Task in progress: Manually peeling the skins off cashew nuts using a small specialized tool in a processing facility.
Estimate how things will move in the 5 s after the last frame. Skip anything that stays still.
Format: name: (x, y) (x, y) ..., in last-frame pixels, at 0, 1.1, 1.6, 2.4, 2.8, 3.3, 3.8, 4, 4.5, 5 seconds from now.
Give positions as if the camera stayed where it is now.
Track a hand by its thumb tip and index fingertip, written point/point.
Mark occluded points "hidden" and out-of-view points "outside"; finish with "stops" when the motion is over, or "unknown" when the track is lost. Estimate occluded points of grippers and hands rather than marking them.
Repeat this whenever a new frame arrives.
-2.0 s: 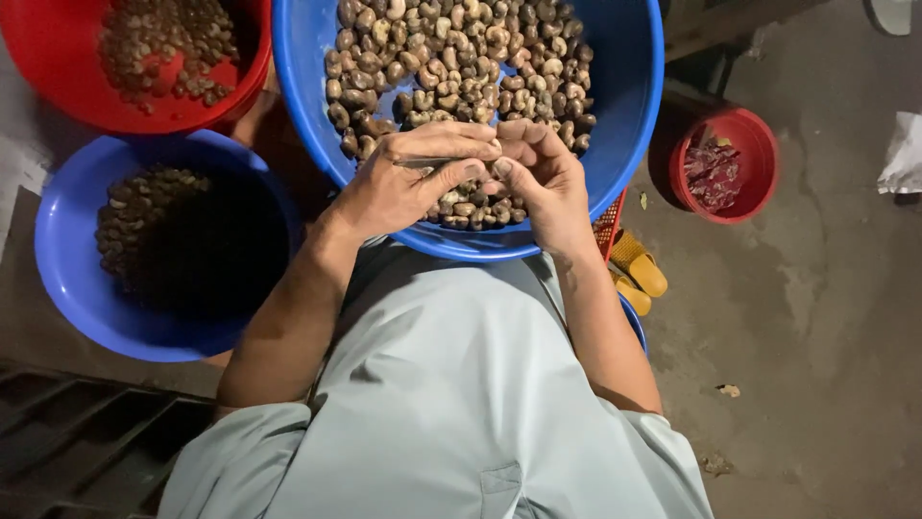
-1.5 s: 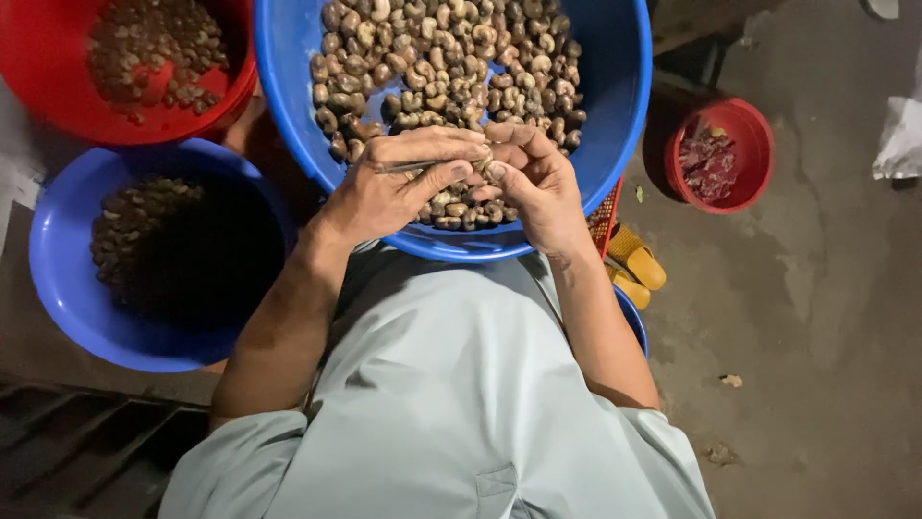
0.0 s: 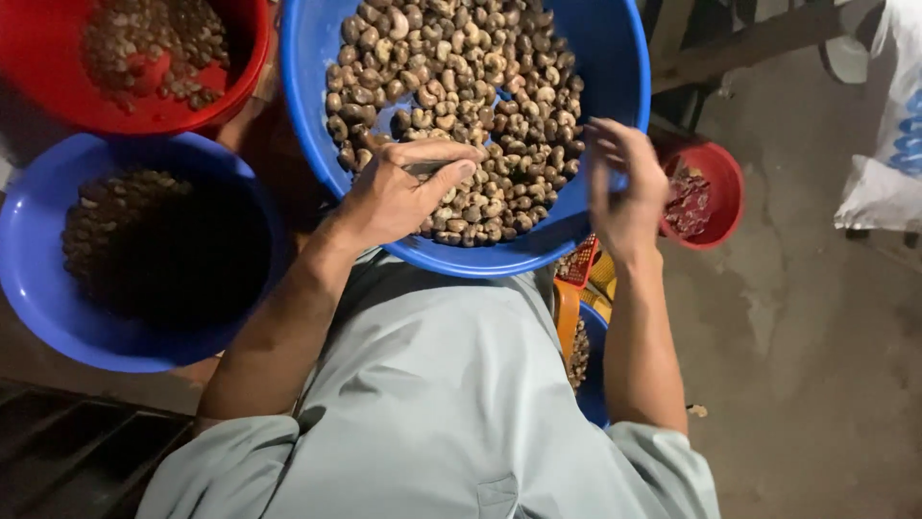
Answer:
small metal peeling knife: (424, 167) (412, 157) (402, 142) (407, 142) (412, 152) (402, 148) (399, 151) (404, 153) (365, 134) (429, 161)
cashew nut: hidden (474, 106) (467, 131) (479, 136) (486, 143) (483, 140) (482, 138) (490, 136) (466, 119) (513, 155)
left hand: (469, 157)/(487, 153) (454, 144)/(475, 142) (457, 132)/(469, 120) (454, 133)/(470, 119) (464, 152)/(476, 136) (456, 144)/(472, 130) (454, 143)/(471, 126) (457, 147)/(474, 133) (419, 123)/(431, 107) (479, 157)/(491, 151)
right hand: (596, 146)/(594, 116) (472, 105)/(474, 86) (469, 145)/(476, 125) (486, 141)/(489, 123) (485, 148)/(488, 121) (481, 153)/(490, 127) (485, 152)/(491, 129) (488, 151)/(497, 128) (472, 140)/(484, 110) (509, 171)/(518, 148)

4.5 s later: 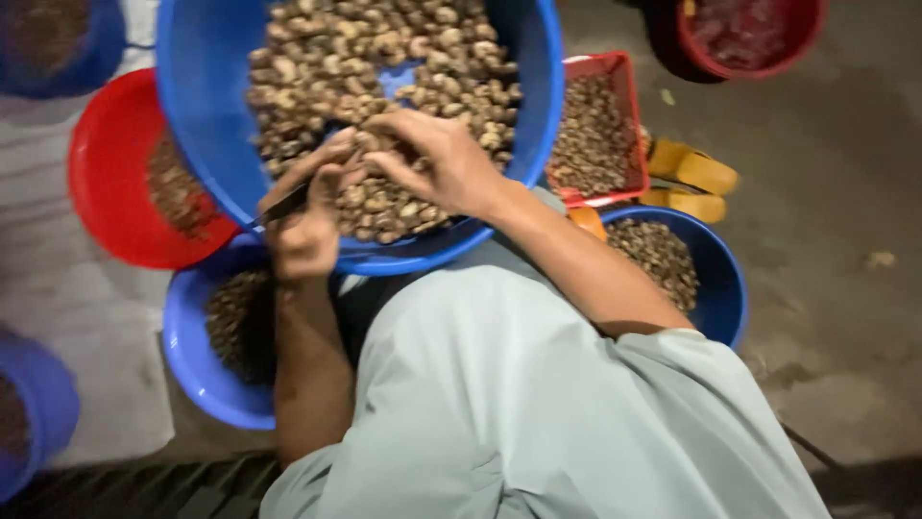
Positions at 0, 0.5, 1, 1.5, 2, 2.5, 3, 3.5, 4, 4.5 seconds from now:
small metal peeling knife: (288, 202) (370, 189) (296, 202) (314, 198) (324, 195) (314, 188) (315, 178) (320, 170) (332, 164) (330, 176)
cashew nut: (366, 141) (442, 144) (370, 149) (389, 147) (394, 146) (386, 144) (385, 128) (388, 118) hidden hidden
left hand: (328, 168)/(339, 147) (411, 162)/(422, 149) (306, 218)/(344, 162) (352, 168)/(364, 151) (364, 162)/(378, 145) (354, 149)/(371, 135) (350, 147)/(374, 126) (358, 135)/(373, 123) (369, 139)/(380, 125) (359, 158)/(369, 140)
right hand: (378, 158)/(371, 126) (448, 159)/(440, 136) (384, 164)/(373, 134) (400, 163)/(391, 139) (403, 160)/(396, 134) (399, 159)/(391, 133) (397, 141)/(392, 120) (394, 139)/(397, 115) (515, 111)/(516, 89) (665, 190)/(660, 200)

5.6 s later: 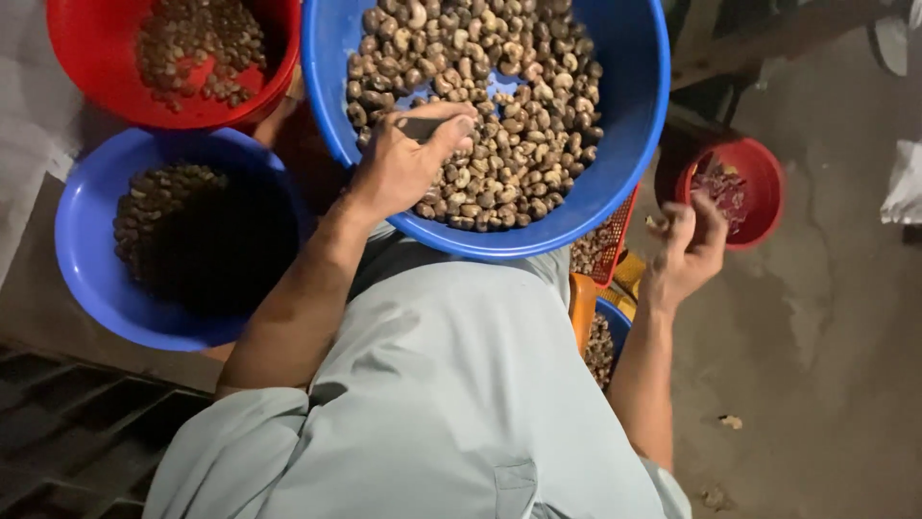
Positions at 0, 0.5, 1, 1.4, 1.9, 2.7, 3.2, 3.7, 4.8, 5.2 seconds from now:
small metal peeling knife: (421, 127) (416, 136) (436, 137) (436, 139) (412, 141) (414, 144) (417, 144) (419, 145) (406, 130) (408, 130)
left hand: (463, 119)/(476, 114) (455, 134)/(467, 126) (464, 135)/(478, 135) (463, 139)/(480, 141) (455, 131)/(476, 118) (465, 146)/(478, 137) (458, 140)/(479, 126) (467, 146)/(486, 135) (450, 123)/(474, 111) (458, 121)/(481, 111)
right hand: (694, 207)/(700, 196) (521, 82)/(518, 57) (533, 89)/(544, 74) (528, 93)/(535, 79) (483, 154)/(483, 160) (485, 151)/(484, 131) (482, 153)/(486, 119) stops

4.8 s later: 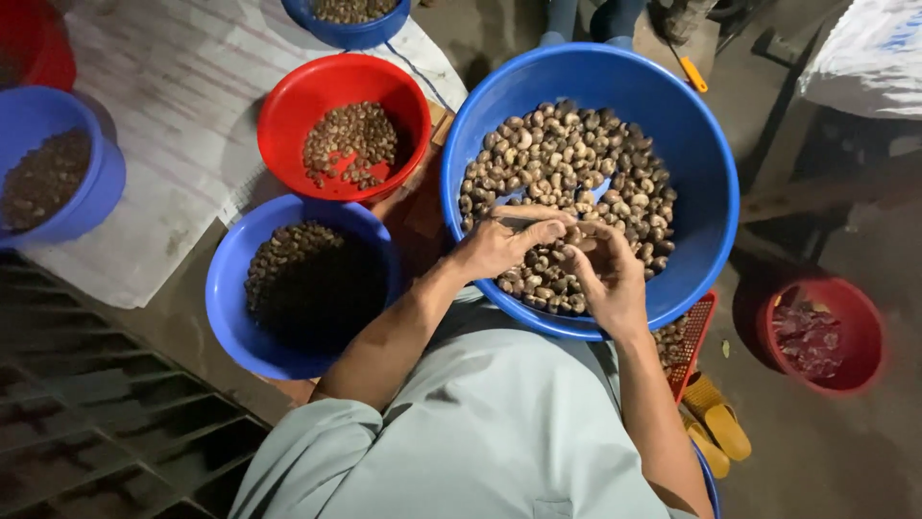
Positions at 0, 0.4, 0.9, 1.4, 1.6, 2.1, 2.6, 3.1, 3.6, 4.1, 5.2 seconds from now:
cashew nut: (572, 235) (574, 234) (573, 237) (572, 238) (574, 239) (583, 247) (701, 302) hidden hidden hidden hidden
left hand: (553, 223)/(572, 217) (560, 223)/(578, 218) (554, 219)/(571, 218) (556, 229)/(573, 227) (558, 233)/(568, 231) (560, 233)/(576, 232) (559, 229)/(568, 230) (549, 236)/(556, 230) (551, 242)/(558, 234) (552, 241)/(558, 232) (553, 227)/(568, 224)
right hand: (568, 249)/(579, 226) (571, 249)/(583, 226) (573, 250)/(583, 228) (573, 252)/(581, 231) (573, 252)/(583, 233) (582, 255)/(593, 239) (703, 300)/(728, 306) (662, 410)/(680, 408) (664, 260)/(664, 229) (606, 218)/(596, 198) (570, 246)/(579, 235)

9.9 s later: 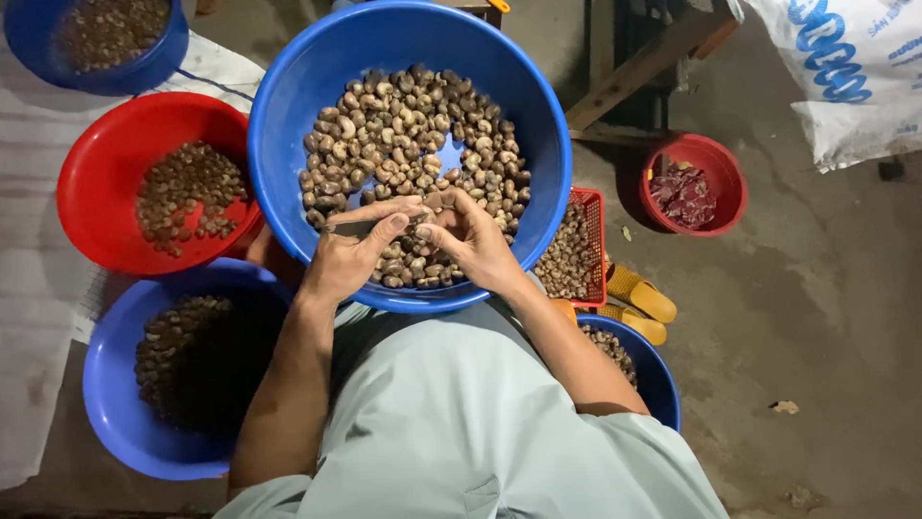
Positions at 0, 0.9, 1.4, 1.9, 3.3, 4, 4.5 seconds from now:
right hand: (423, 229)/(425, 202) (425, 231)/(427, 205) (426, 233)/(427, 208) (427, 234)/(427, 211) (425, 238)/(423, 217) stops

